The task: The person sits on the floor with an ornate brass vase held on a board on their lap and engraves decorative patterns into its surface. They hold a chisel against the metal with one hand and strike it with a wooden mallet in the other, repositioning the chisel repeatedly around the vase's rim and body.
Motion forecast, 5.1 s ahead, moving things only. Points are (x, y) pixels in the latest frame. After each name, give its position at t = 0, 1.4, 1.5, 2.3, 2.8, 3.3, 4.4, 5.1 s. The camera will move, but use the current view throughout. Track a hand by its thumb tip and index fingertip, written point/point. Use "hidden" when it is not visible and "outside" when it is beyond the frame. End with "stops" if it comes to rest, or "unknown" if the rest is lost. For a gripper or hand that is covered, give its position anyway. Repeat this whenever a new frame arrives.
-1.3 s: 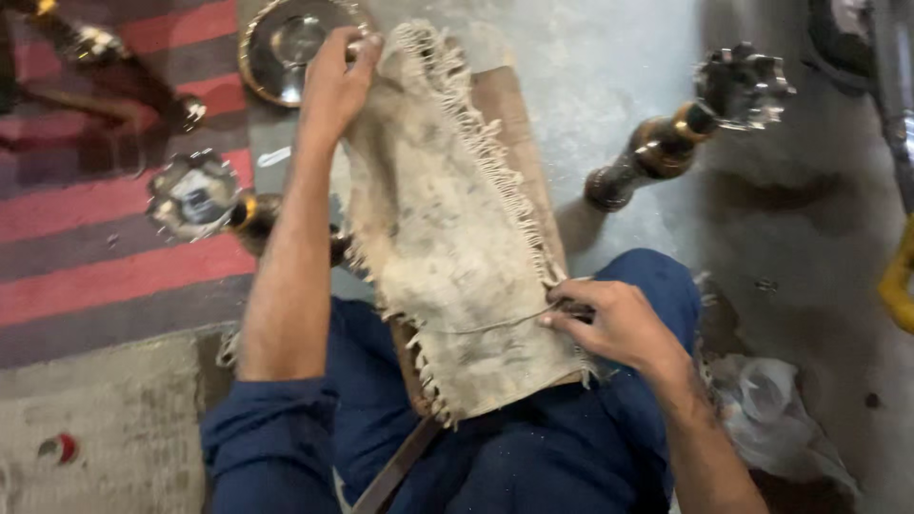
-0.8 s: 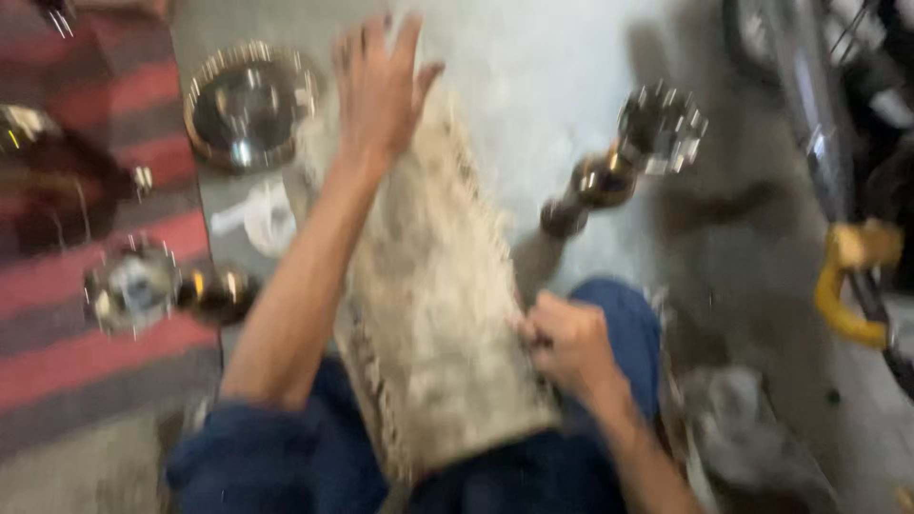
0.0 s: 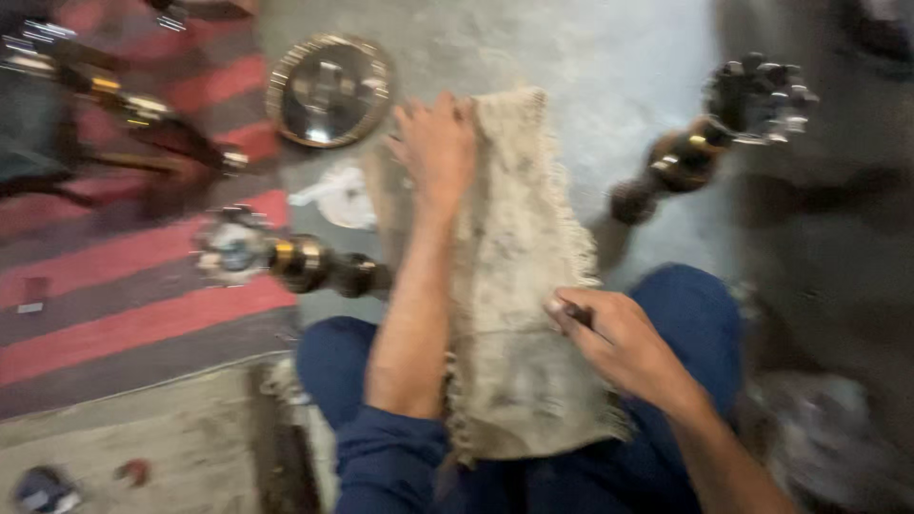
engraved black and brass vase: (303, 264) (415, 458) outside outside (566, 498) outside stops
small metal chisel: (576, 311) (572, 271) (571, 271) (605, 298) (650, 271) (646, 251) (553, 232) (499, 266)
wooden mallet stick: (452, 499) (452, 499) (452, 499) (452, 499) (452, 499) (448, 500) (323, 406) (359, 356)
fringed beige cloth: (517, 278) (507, 260) stops
wooden board: (486, 286) (460, 280) stops
thin string loop: (507, 333) (501, 296) (493, 292) (505, 293) (518, 263) (518, 285) stops
left hand: (476, 106)/(457, 103) (265, 439)/(210, 430) (382, 496)/(333, 496) outside outside (476, 470)/(465, 469) (393, 436)/(362, 390) (395, 388)/(353, 329)
right hand: (550, 313)/(558, 320) (548, 280)/(568, 304) (549, 280)/(569, 303) (579, 298)/(568, 293) (649, 286)/(632, 273) (650, 254)/(642, 229) (548, 243)/(554, 204) (494, 278)/(495, 248)

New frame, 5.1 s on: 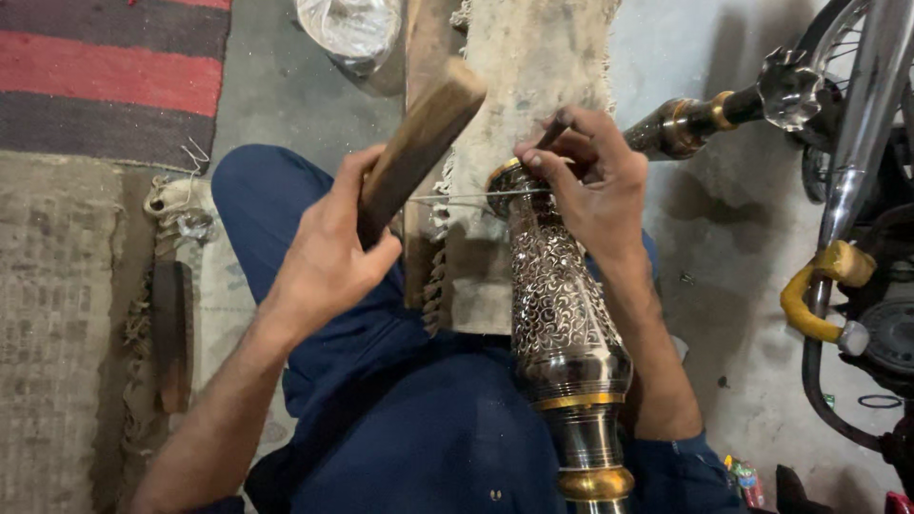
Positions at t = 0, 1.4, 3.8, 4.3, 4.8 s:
wooden mallet stick: (407, 164) (418, 101) hidden hidden (414, 45)
left hand: (397, 227)/(383, 140) (363, 137)/(404, 45) unknown
right hand: (533, 152)/(552, 121) (522, 146)/(545, 110) (544, 139)/(568, 114) stops

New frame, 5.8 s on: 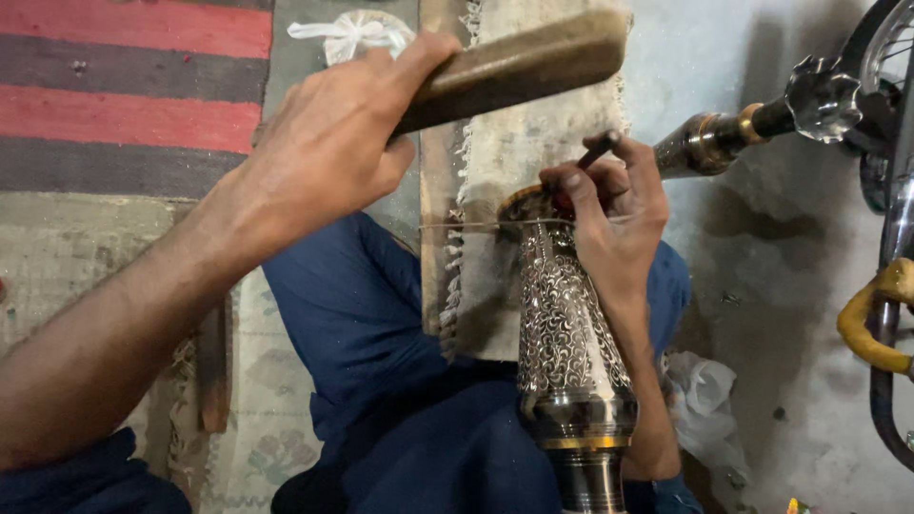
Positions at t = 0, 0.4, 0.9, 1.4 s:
wooden mallet stick: (443, 94) (479, 69) (488, 75) (439, 66)
left hand: (395, 136)/(442, 46) (450, 101)/outside (430, 94)/(509, 26) (424, 75)/(508, 20)

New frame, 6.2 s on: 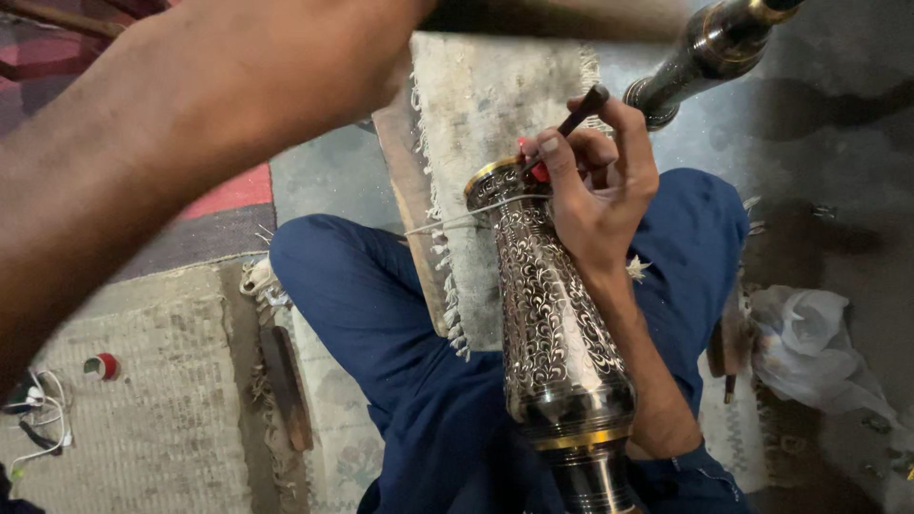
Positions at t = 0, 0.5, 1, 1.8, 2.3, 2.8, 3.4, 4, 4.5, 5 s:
small metal chisel: (566, 128) (567, 123) (567, 120) (584, 118) (550, 113) (634, 75) (630, 118) (521, 117) (490, 128) (491, 128)
wooden mallet stick: hidden (457, 9) outside outside (348, 202) (348, 249) (364, 240) (364, 240) (349, 180) (294, 156)
right hand: (551, 133)/(578, 99) (549, 132)/(573, 98) (546, 135)/(568, 98) (577, 118)/(595, 89) (516, 164)/(540, 130) (629, 67)/(621, 84) (609, 131)/(630, 91) (506, 141)/(520, 79) (487, 146)/(483, 95) (482, 144)/(492, 90)

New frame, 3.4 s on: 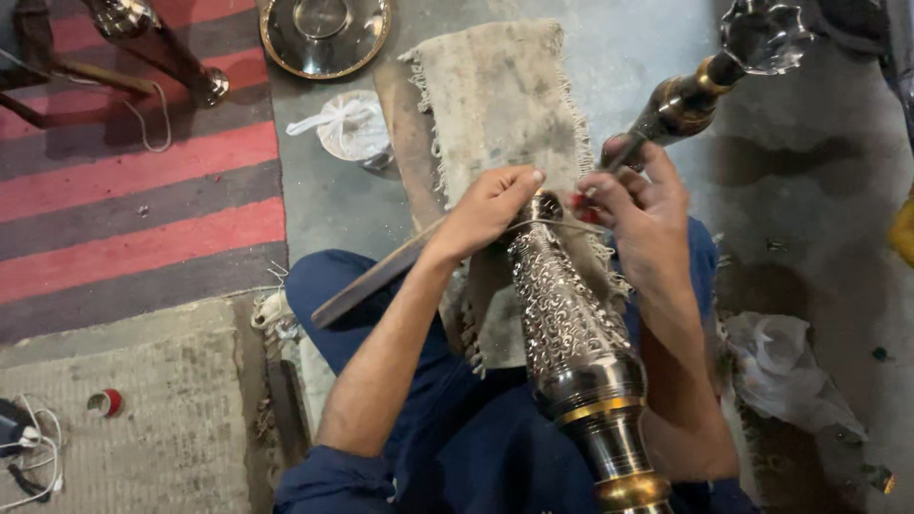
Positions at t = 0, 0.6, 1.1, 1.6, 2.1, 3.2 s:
small metal chisel: (614, 167) (533, 166) (508, 173) stops
wooden mallet stick: (393, 267) (387, 269) (391, 214) (355, 193) (377, 175) (367, 149)
left hand: (540, 175)/(526, 202) (395, 296)/(377, 271) (409, 268)/(390, 218) (346, 230)/(353, 156) (361, 213)/(375, 127) (351, 171)/(366, 112)
right hand: (598, 177)/(613, 148) (521, 183)/(532, 138) (505, 187)/(503, 149) (501, 186)/(510, 145) (502, 189)/(511, 152) (510, 185)/(511, 148)

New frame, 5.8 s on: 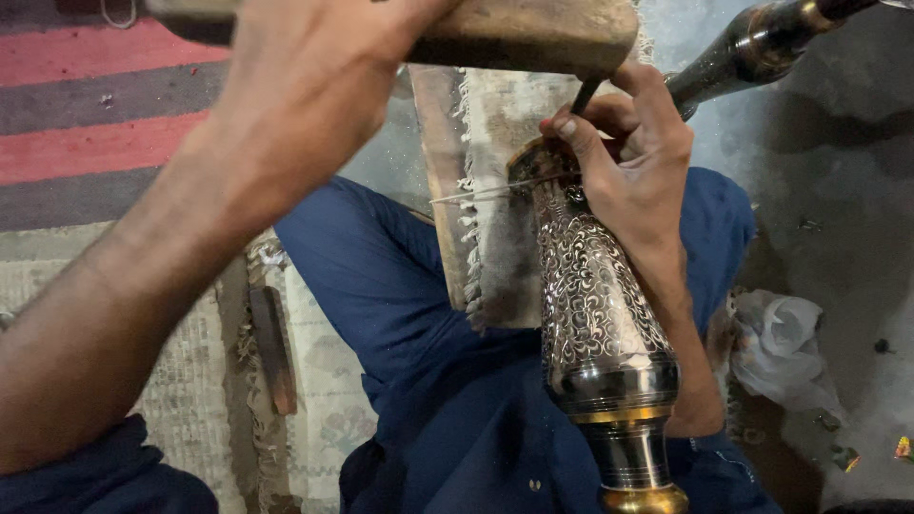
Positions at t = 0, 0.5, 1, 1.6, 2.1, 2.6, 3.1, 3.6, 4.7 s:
small metal chisel: (578, 106) (583, 108) (610, 103) (604, 107) (600, 102) (601, 95) (604, 105) (619, 106) (616, 109)
wooden mallet stick: (407, 26) (436, 19) (437, 25) (441, 6) outside outside outside hidden outside
left hand: (376, 51)/(419, 13) (379, 38)/(422, 2) (396, 60)/(399, 8) unknown
right hand: (564, 117)/(593, 83) (567, 117)/(608, 85) (592, 112)/(634, 70) (583, 112)/(624, 81) (581, 119)/(615, 72) (582, 111)/(610, 64) (583, 113)/(621, 82) (608, 110)/(642, 78) (595, 119)/(637, 89)

